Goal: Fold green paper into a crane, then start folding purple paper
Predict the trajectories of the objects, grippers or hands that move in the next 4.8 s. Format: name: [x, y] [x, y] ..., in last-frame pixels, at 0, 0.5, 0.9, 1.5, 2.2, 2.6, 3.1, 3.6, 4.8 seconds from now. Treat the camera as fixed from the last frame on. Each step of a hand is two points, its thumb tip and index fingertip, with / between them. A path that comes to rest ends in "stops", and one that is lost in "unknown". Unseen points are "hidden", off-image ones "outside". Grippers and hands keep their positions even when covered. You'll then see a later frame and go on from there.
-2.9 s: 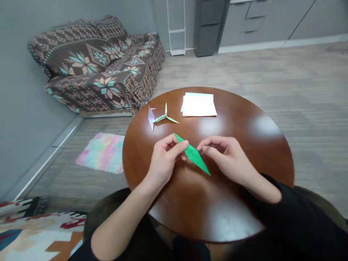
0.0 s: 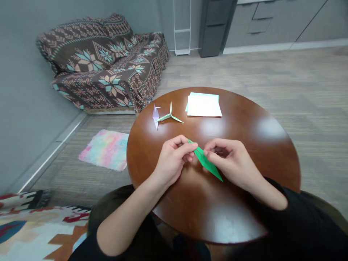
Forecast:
bright green folded paper: [206, 161] [198, 159] [202, 138] [200, 141] [202, 147] [198, 144] [198, 145] [204, 149] [200, 147]
left hand: [201, 144]/[191, 151] [189, 135]/[180, 145] [199, 140]/[192, 143] [202, 143]/[196, 147] [205, 146]/[205, 152] [197, 140]/[201, 149] [203, 149]/[202, 156] [204, 157]/[215, 148] [204, 145]/[199, 141]
right hand: [205, 157]/[205, 160] [206, 150]/[205, 157] [205, 145]/[210, 139] [203, 148]/[205, 147] [208, 147]/[208, 152] [206, 152]/[203, 157] [205, 150]/[206, 150] [200, 151]/[208, 151] [202, 143]/[205, 146]

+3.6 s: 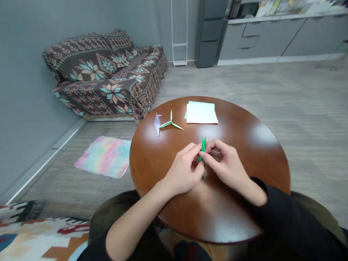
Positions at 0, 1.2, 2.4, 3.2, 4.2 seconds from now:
bright green folded paper: [203, 153] [199, 152] [195, 142] [203, 153] [202, 153]
left hand: [203, 160]/[213, 152] [203, 149]/[198, 146] [201, 149]/[193, 150] [203, 157]/[200, 155] [209, 156]/[203, 152]
right hand: [199, 154]/[206, 155] [201, 147]/[204, 150] [198, 151]/[200, 152] [204, 154]/[206, 157] [204, 146]/[210, 140]

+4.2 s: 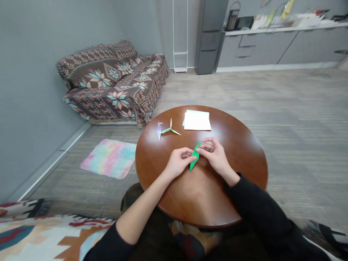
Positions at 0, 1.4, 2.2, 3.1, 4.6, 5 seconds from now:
bright green folded paper: [195, 156] [193, 164] [194, 163] [188, 164] [192, 166] [192, 167]
right hand: [196, 150]/[202, 145] [194, 153]/[199, 157] [196, 151]/[198, 155] [197, 153]/[199, 154] [199, 146]/[199, 151] [194, 154]/[198, 156]

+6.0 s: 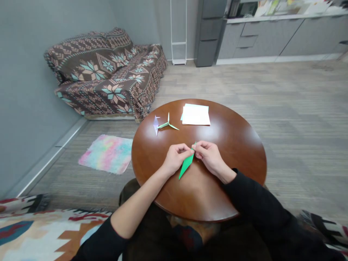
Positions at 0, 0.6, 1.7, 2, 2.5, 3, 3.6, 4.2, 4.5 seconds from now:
bright green folded paper: [187, 162] [187, 163] [185, 163] [182, 166] [180, 165] [180, 168] [189, 159] [190, 162] [189, 164]
left hand: [196, 152]/[191, 157] [196, 152]/[191, 157] [191, 164]/[187, 166] [185, 167]/[182, 169] [184, 168]/[179, 170] [183, 170]/[179, 170] [196, 160]/[191, 158] [198, 158]/[192, 159] [197, 154]/[194, 155]
right hand: [193, 145]/[198, 151] [191, 147]/[198, 154] [194, 163]/[193, 165] [196, 163]/[194, 164] [191, 164]/[191, 165] [195, 163]/[194, 164] [191, 152]/[193, 155] [192, 148]/[195, 151] [191, 153]/[194, 154]

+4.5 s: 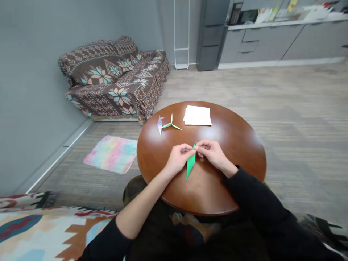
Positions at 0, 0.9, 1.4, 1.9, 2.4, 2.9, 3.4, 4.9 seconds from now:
bright green folded paper: [191, 160] [189, 159] [191, 152] [191, 149] [192, 150] stops
left hand: [198, 151]/[196, 152] [195, 150]/[190, 153] [193, 147]/[189, 142] [191, 152]/[191, 145] [194, 152]/[193, 147] [194, 150]/[191, 149] [193, 148]/[190, 150] [195, 150]/[188, 152]
right hand: [193, 149]/[196, 151] [196, 142]/[198, 148] [192, 148]/[193, 149] stops

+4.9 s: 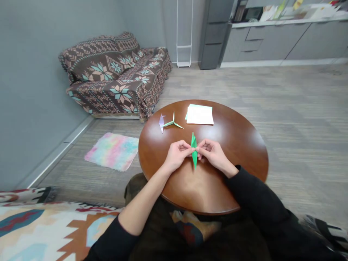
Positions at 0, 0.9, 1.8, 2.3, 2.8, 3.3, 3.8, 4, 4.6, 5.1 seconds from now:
bright green folded paper: [194, 151] [196, 143] [194, 147] [194, 149] [195, 152] [194, 151] [195, 149] [194, 149] [196, 143] [193, 139]
left hand: [197, 149]/[190, 150] [185, 137]/[188, 143] [196, 148]/[194, 145] [195, 147]/[192, 142] [193, 145]/[193, 145] [195, 148]/[191, 143] [194, 146]/[191, 142] [192, 144]/[191, 142] [196, 147]/[196, 142] [197, 146]/[195, 146]
right hand: [194, 149]/[199, 149] [198, 143]/[200, 139] [195, 147]/[196, 149] [196, 145]/[194, 145] [198, 146]/[194, 148] [194, 147]/[195, 144] [197, 145]/[196, 143] stops

